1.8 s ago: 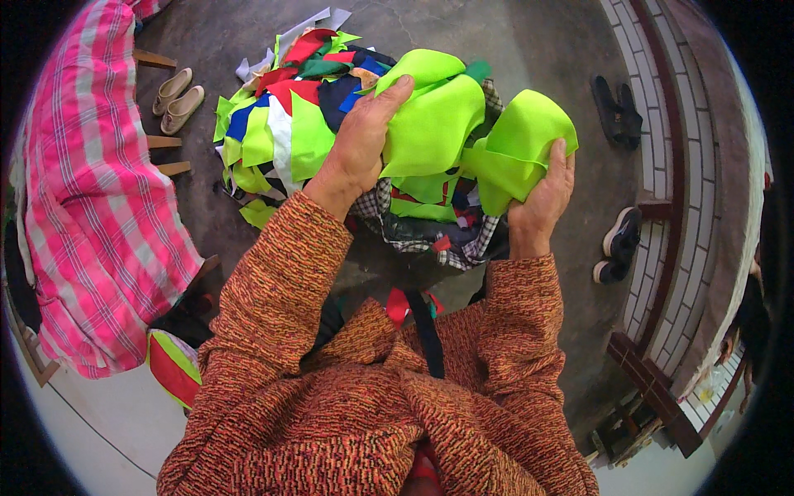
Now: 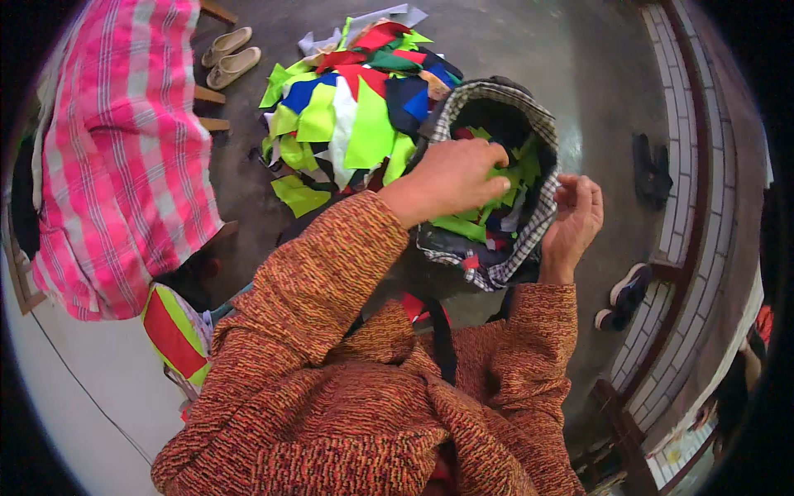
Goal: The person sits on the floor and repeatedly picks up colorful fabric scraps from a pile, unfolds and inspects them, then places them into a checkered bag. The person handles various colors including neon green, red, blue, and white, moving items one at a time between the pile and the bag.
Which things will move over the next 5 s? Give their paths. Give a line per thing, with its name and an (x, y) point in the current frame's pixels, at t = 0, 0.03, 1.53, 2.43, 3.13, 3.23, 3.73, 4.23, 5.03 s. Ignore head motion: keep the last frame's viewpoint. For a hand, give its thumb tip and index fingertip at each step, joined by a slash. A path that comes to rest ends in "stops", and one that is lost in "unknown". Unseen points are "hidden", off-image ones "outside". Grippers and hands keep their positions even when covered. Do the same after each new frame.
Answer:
neon green fabric scrap: (370, 129) (370, 129) (509, 221) (547, 217) (532, 205) (529, 203) (580, 213) (581, 215) hidden
white fabric scrap: (342, 129) (342, 129) (526, 155) (562, 168) (542, 154) (544, 150) (512, 172) (509, 182) hidden
left hand: (500, 187)/(496, 169) (492, 188)/(488, 168) (523, 149)/(521, 111) (525, 141)/(534, 155) (521, 172)/(520, 155) (509, 149)/(513, 146) (493, 131)/(502, 140) (509, 152)/(506, 159) (501, 163)/(494, 166)
right hand: (579, 180)/(569, 181) (567, 176)/(558, 179) (530, 197)/(513, 174) (585, 218)/(573, 195) (558, 197)/(565, 179) (564, 197)/(570, 181) (598, 205)/(594, 193) (592, 206)/(604, 197) (547, 181)/(555, 172)

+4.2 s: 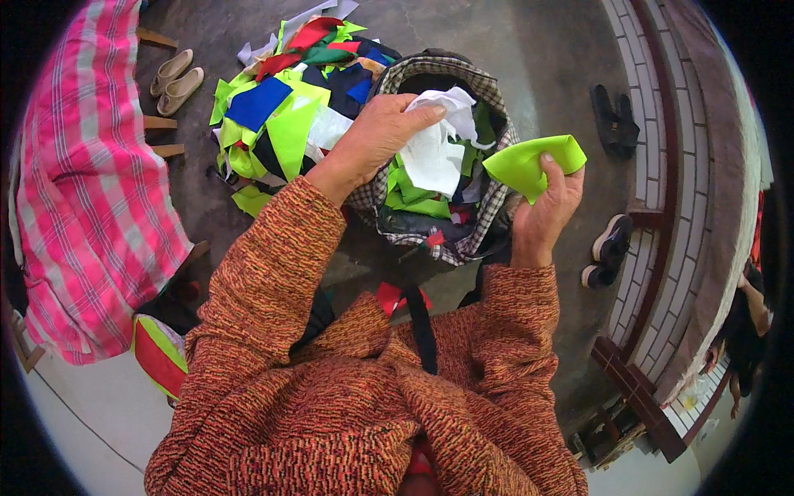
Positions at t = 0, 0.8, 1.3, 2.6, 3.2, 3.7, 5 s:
blue fabric scrap: (258, 104) (258, 104) (258, 104) hidden hidden hidden (479, 122)
large neon green fabric scrap: (294, 126) (294, 126) (294, 126) (443, 120) (447, 135) (424, 107) (387, 83)
curled neon green fabric scrap: hidden hidden hidden (488, 90) (534, 141) (519, 137) (512, 115)
left hand: (442, 111)/(444, 121) (437, 125)/(433, 130) (430, 104)/(428, 109) (375, 59)/(393, 66) (449, 160)/(452, 133) (411, 84)/(417, 86) (360, 37)/(385, 41)
right hand: (548, 154)/(560, 144) (496, 137)/(503, 127) (318, 147)/(329, 96) (478, 149)/(465, 112) (510, 170)/(503, 126) (535, 140)/(524, 142) (517, 135)/(519, 125)

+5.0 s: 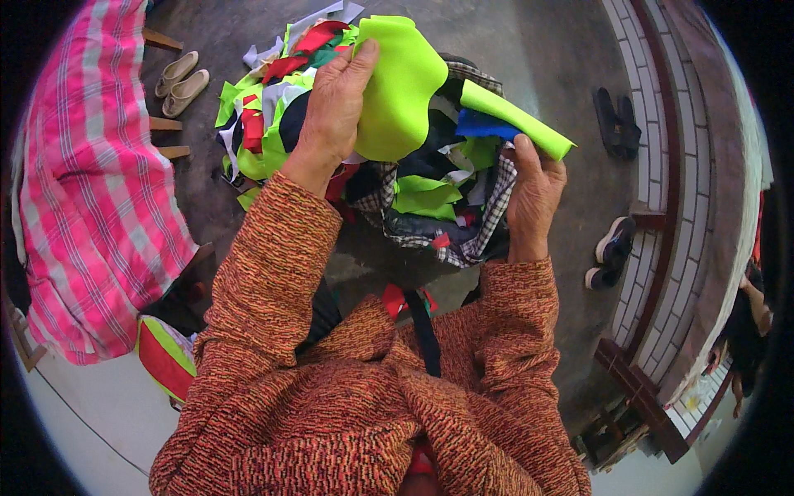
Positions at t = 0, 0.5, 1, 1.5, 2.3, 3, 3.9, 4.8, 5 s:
blue fabric scrap: (486, 125) hidden hidden hidden (430, 128) stops
large neon green fabric scrap: (397, 87) (431, 121) (450, 142) (450, 148) (501, 137) hidden hidden hidden hidden
gray and neon green fabric scraps: hidden hidden hidden hidden (401, 97) (428, 135) (555, 171) hidden hidden
left hand: (372, 41)/(395, 45) (426, 77)/(438, 77) (441, 89)/(464, 94) (442, 141)/(441, 103) (397, 68)/(403, 63) (426, 86)/(436, 91) (446, 160)/(444, 142) (459, 143)/(457, 132) (461, 140)/(458, 131)
right hand: (523, 138)/(526, 129) (444, 161)/(470, 110) (479, 133)/(470, 112) (468, 138)/(462, 115) (513, 133)/(537, 110) (436, 150)/(455, 104) (524, 166)/(542, 152) (446, 175)/(451, 157) (373, 173)/(377, 136)

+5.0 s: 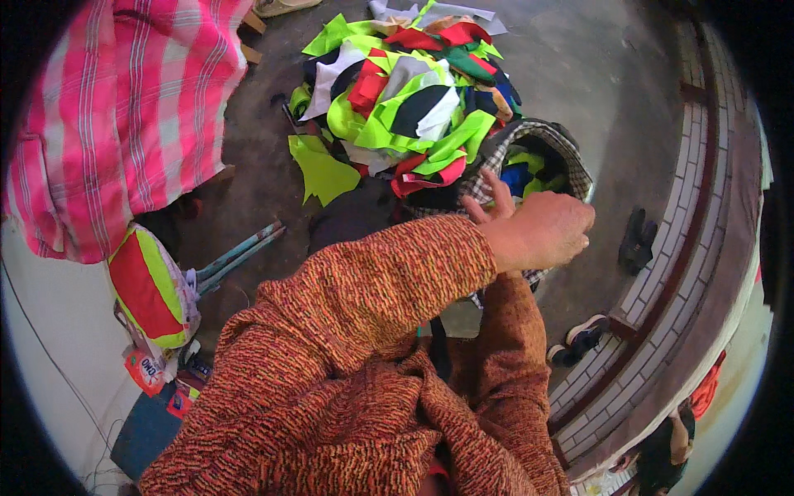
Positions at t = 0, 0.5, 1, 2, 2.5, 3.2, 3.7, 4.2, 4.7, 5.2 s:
neon green, black and white fabric bunch: (419, 114) (417, 112) (495, 126) (588, 244) (573, 225) (569, 198) (571, 193) (569, 191) (563, 186) (564, 193)
pointed neon green fabric scrap: hidden hidden hidden (564, 297) (555, 272) (553, 251) (557, 243) (559, 243) (583, 245) (588, 278)
left hand: (578, 239)/(575, 227) (580, 238)/(573, 226) (594, 240)/(591, 229) (581, 271)/(579, 246) (586, 226)/(581, 214) (586, 196)/(581, 186) (593, 190)/(584, 181) (588, 185)/(580, 178) (583, 174)/(571, 163) (583, 177)/(571, 165)
right hand: (464, 199)/(485, 169) (416, 145)/(414, 106) (516, 145)/(523, 129) (601, 278)/(590, 247) (601, 266)/(599, 246) (568, 251)/(580, 231) (568, 245)/(570, 237) (569, 248)/(576, 246) (599, 264)/(605, 268) (621, 284)/(627, 284)

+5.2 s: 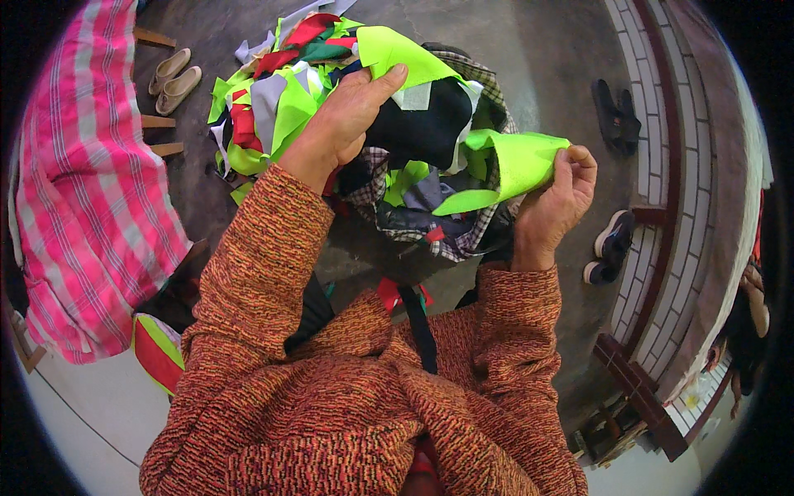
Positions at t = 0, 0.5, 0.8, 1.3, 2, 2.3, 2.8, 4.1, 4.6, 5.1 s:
neon green, black and white fabric bunch: (416, 97) (437, 109) (451, 131) hidden hidden hidden hidden hidden hidden hidden
pointed neon green fabric scrap: (515, 167) (495, 173) (474, 206) (472, 151) hidden hidden hidden hidden hidden hidden
neon green and gray fabric bunch: (280, 112) (280, 112) (280, 112) (280, 112) (280, 112) (280, 112) (280, 112) (280, 112) (284, 101) (277, 86)
left hand: (405, 67)/(408, 66) (440, 95)/(440, 94) (463, 143)/(461, 133) (430, 97)/(428, 92) (396, 88)/(402, 83) (394, 95)/(400, 90) (405, 90)/(408, 86) (456, 122)/(450, 111) (418, 109)/(411, 97) (433, 106)/(426, 96)
right hand: (563, 151)/(571, 147) (525, 144)/(537, 131) (485, 151)/(497, 129) (498, 150)/(494, 136) (471, 145)/(469, 131) (437, 151)/(440, 143) (416, 144)/(424, 134) (361, 158)/(364, 141) (286, 148)/(288, 98) (315, 105)/(307, 78)

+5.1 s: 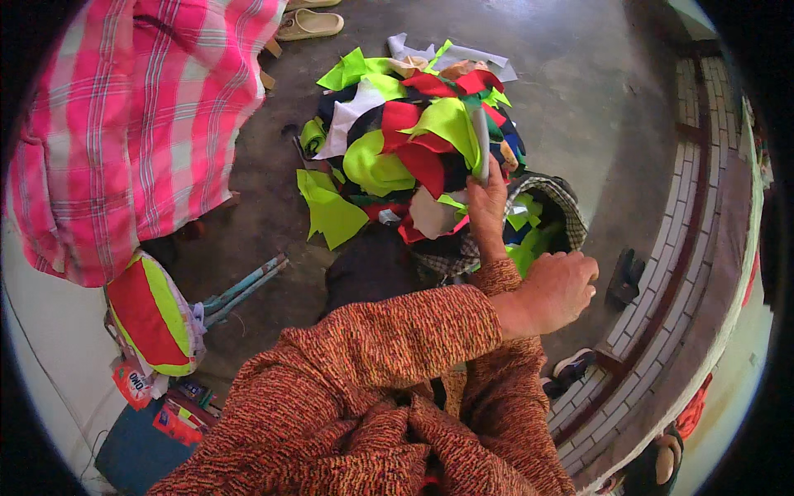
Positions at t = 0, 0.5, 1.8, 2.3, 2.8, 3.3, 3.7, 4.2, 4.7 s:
neon green and gray fabric bunch: (453, 134) (571, 210) (606, 306) (600, 307) (600, 315) (608, 315) (608, 315) (592, 300) (561, 296)
red fabric strip: (416, 149) (523, 230) (575, 316) (569, 299) (580, 265) (581, 294) (580, 291) (557, 295) (557, 295)
left hand: (589, 291)/(588, 279) (598, 351)/(607, 334) (578, 310)/(580, 297) (577, 287)/(580, 277) (579, 267)/(581, 260) (585, 290)/(590, 281) (595, 291)/(588, 286) (588, 270)/(580, 268) (582, 260)/(576, 259)
right hand: (471, 178)/(481, 150) (577, 272)/(576, 247) (605, 327)/(600, 304) (605, 320)/(602, 299) (613, 323)/(615, 310) (611, 322)/(615, 310) (609, 319)/(617, 309) (602, 309)/(605, 300) (601, 301)/(601, 294)

